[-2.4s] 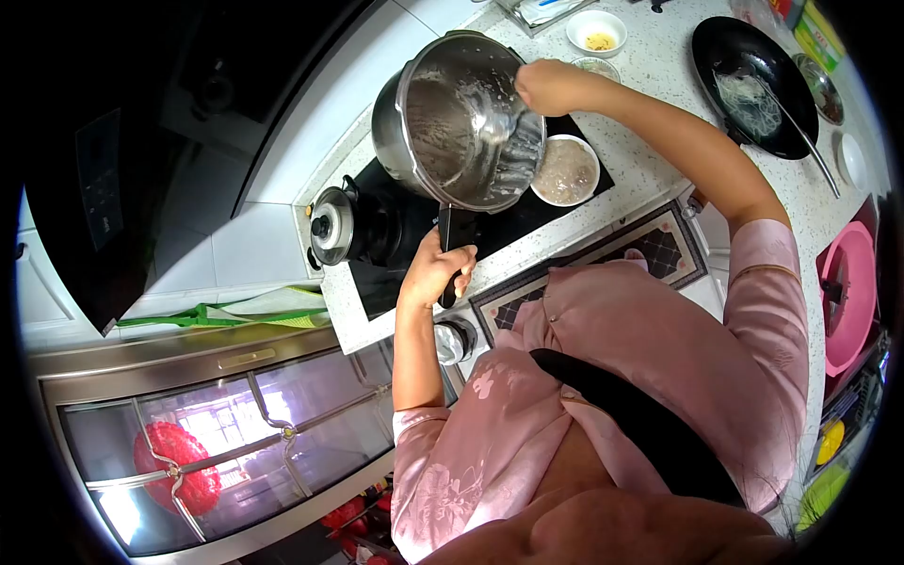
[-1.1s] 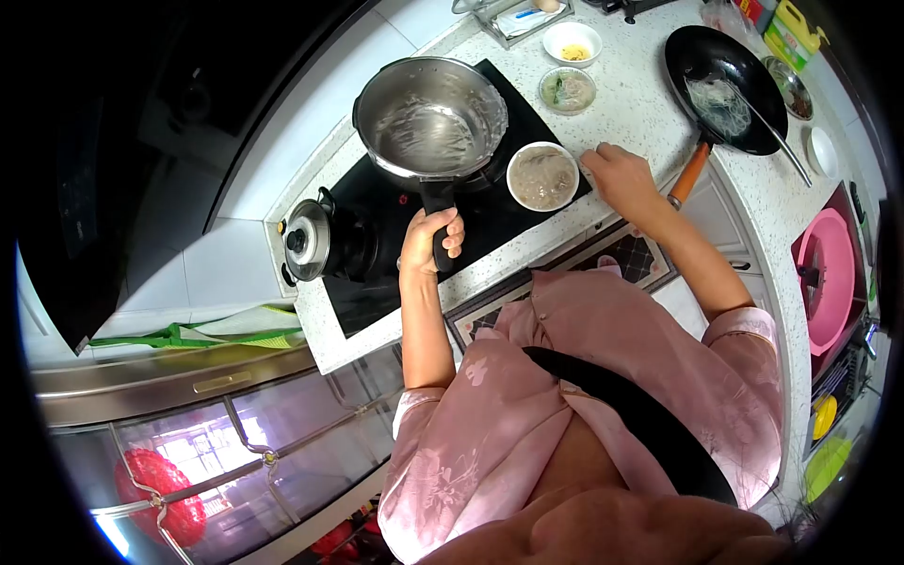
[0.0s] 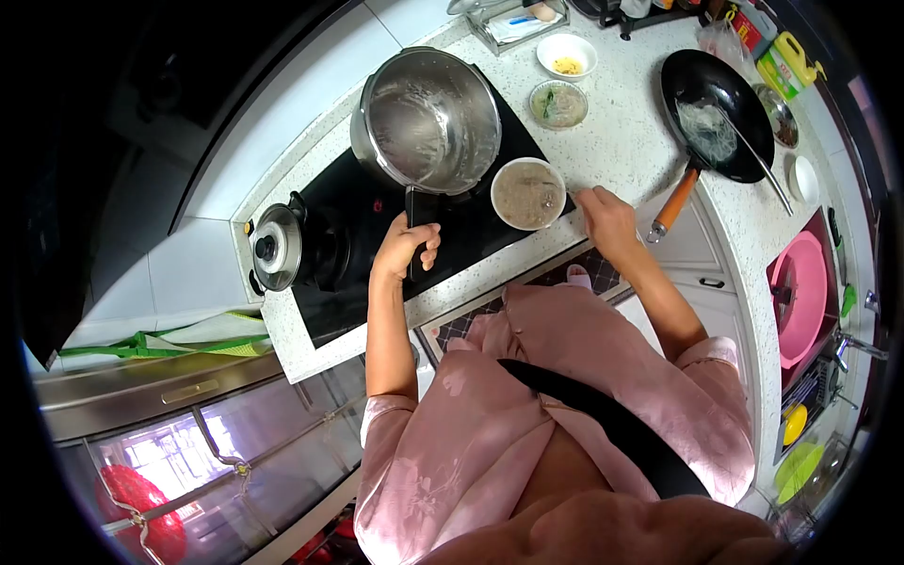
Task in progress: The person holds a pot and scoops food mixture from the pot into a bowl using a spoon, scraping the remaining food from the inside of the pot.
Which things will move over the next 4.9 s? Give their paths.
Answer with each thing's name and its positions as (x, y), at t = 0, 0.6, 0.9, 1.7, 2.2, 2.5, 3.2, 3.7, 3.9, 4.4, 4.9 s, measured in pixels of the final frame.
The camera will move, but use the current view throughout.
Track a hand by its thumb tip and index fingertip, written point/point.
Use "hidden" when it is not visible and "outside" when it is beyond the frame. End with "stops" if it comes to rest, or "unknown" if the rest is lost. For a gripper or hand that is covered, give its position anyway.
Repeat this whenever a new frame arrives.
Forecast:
metal spoon: (557, 188) (563, 178) (561, 184) (547, 163) (558, 160) (547, 163) (549, 163) (547, 156) (547, 169) (558, 148) (497, 126)
right hand: (590, 203)/(585, 199) (590, 193)/(590, 191) (584, 191)/(585, 191) (579, 176)/(580, 173) (584, 161)/(585, 160) (577, 163)/(572, 162) (591, 173)/(579, 164) (596, 164)/(591, 156) (586, 177)/(578, 172) (599, 153)/(596, 151) (521, 121)/(521, 120)

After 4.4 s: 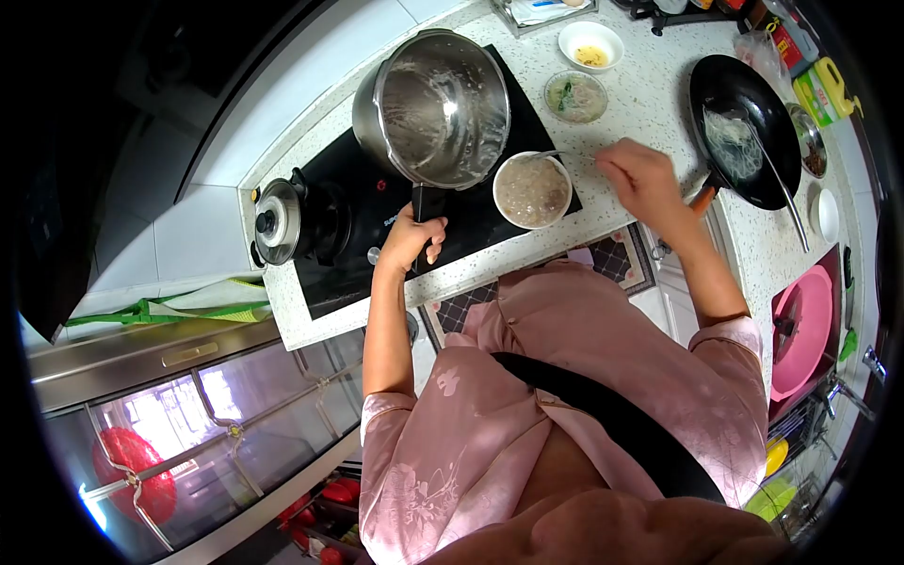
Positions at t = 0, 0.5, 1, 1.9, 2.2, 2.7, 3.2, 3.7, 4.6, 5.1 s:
metal spoon: (565, 153) (505, 118) hidden hidden hidden hidden (452, 121) (456, 117) (463, 110) (457, 141)
right hand: (609, 163)/(606, 160) (531, 115)/(531, 114) (443, 90)/(442, 90) (414, 100)/(409, 95) (427, 98)/(421, 93) (422, 113)/(413, 108) (464, 108)/(458, 105) (456, 152)/(455, 153) (482, 110)/(482, 109) (479, 142)/(480, 140)

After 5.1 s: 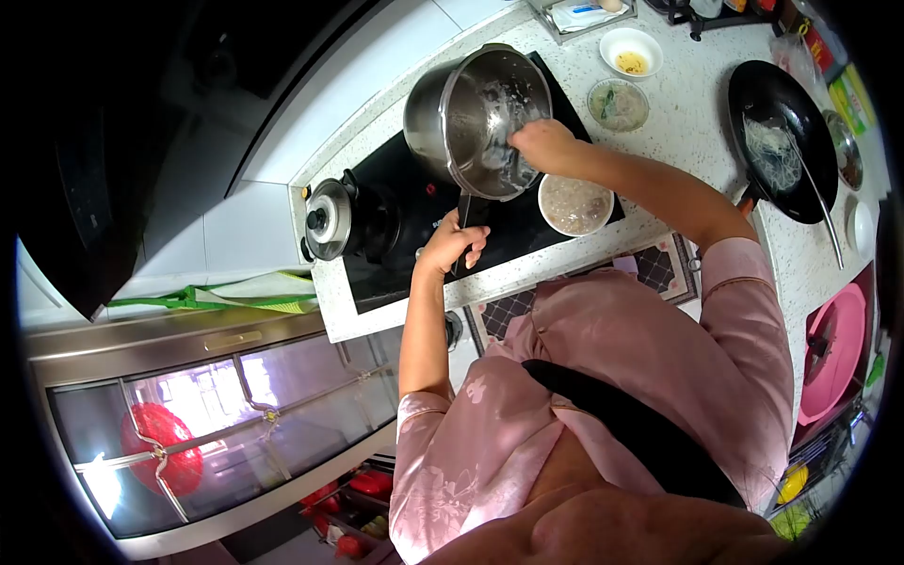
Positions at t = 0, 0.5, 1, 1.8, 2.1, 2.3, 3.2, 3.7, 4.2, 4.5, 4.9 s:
metal spoon: (503, 148) (490, 104) (513, 161) (491, 88) (504, 122) (502, 143) (515, 159) (520, 153) (528, 162) (545, 124) (538, 105)
right hand: (524, 150)/(525, 148) (508, 92)/(508, 87) (531, 152)/(527, 149) (508, 85)/(507, 79) (518, 113)/(518, 107) (524, 143)/(526, 142) (537, 144)/(539, 145) (545, 140)/(546, 140) (556, 145)/(550, 143) (567, 127)/(568, 129) (560, 108)/(561, 110)

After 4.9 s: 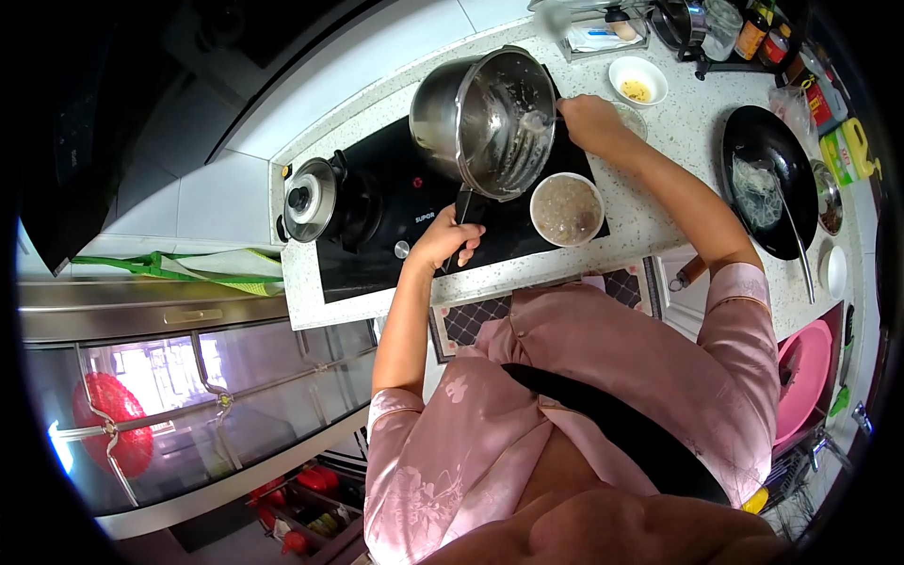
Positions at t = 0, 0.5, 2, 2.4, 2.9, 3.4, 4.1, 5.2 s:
metal spoon: (547, 114) (525, 147) (562, 156) (529, 111) (519, 115) (555, 182) (594, 194) (602, 196)
right hand: (567, 121)/(568, 123) (556, 152)/(556, 153) (591, 156)/(591, 159) (553, 120)/(553, 121) (537, 128)/(540, 129) (585, 180)/(589, 183) (634, 219)/(627, 209) (638, 224)/(632, 214)

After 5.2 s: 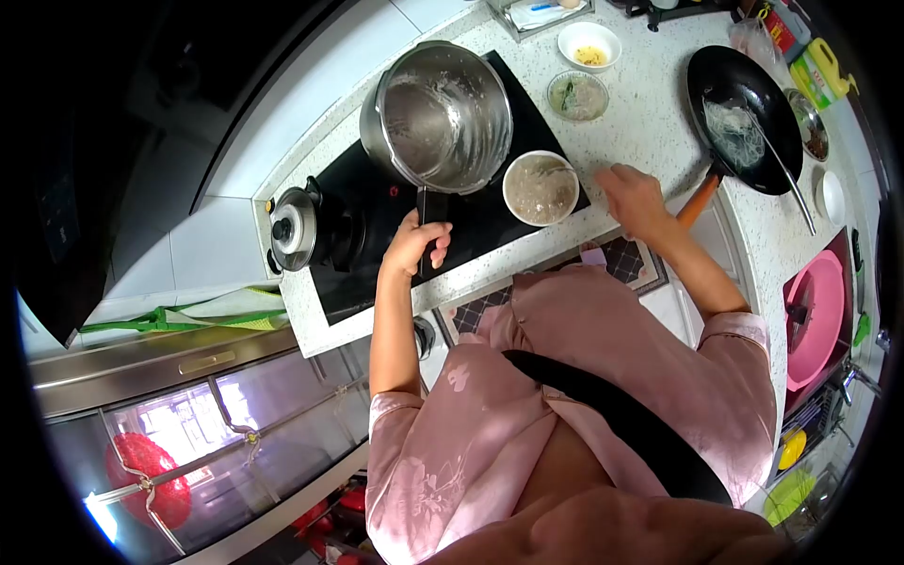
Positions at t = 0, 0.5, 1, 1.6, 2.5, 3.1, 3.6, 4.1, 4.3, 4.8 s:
metal spoon: (569, 168) (563, 169) (574, 158) (437, 105) (426, 110) (419, 99) (410, 100) (414, 124) (419, 94) (424, 88)
right hand: (612, 188)/(603, 179) (590, 167)/(586, 164) (602, 158)/(605, 160) (442, 124)/(439, 126) (442, 127)/(436, 116) (438, 119)/(431, 115) (431, 110)/(423, 104) (438, 129)/(426, 126) (437, 111)/(426, 105) (439, 107)/(432, 103)

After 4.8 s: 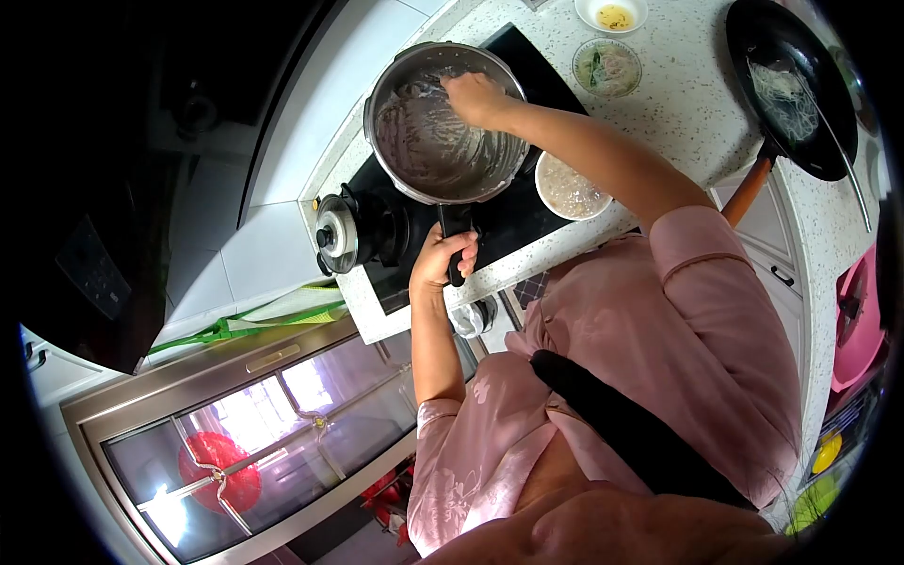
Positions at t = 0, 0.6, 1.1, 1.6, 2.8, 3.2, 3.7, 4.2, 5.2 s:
steel pressure cooker pot with black handle: (446, 124) (443, 126) (442, 127) (443, 126) (439, 128) (437, 130) (439, 128) (435, 132) (432, 135)
metal spoon: (435, 83) (427, 96) (419, 126) (438, 151) (440, 94) (435, 90) (429, 85) (422, 79) (421, 87)
right hand: (455, 101)/(448, 96) (454, 110)/(450, 107) (447, 133)/(442, 133) (464, 141)/(464, 139) (471, 102)/(469, 98) (449, 123)/(449, 124) (449, 103)/(449, 102) (445, 77)/(447, 73) (446, 77)/(445, 71)

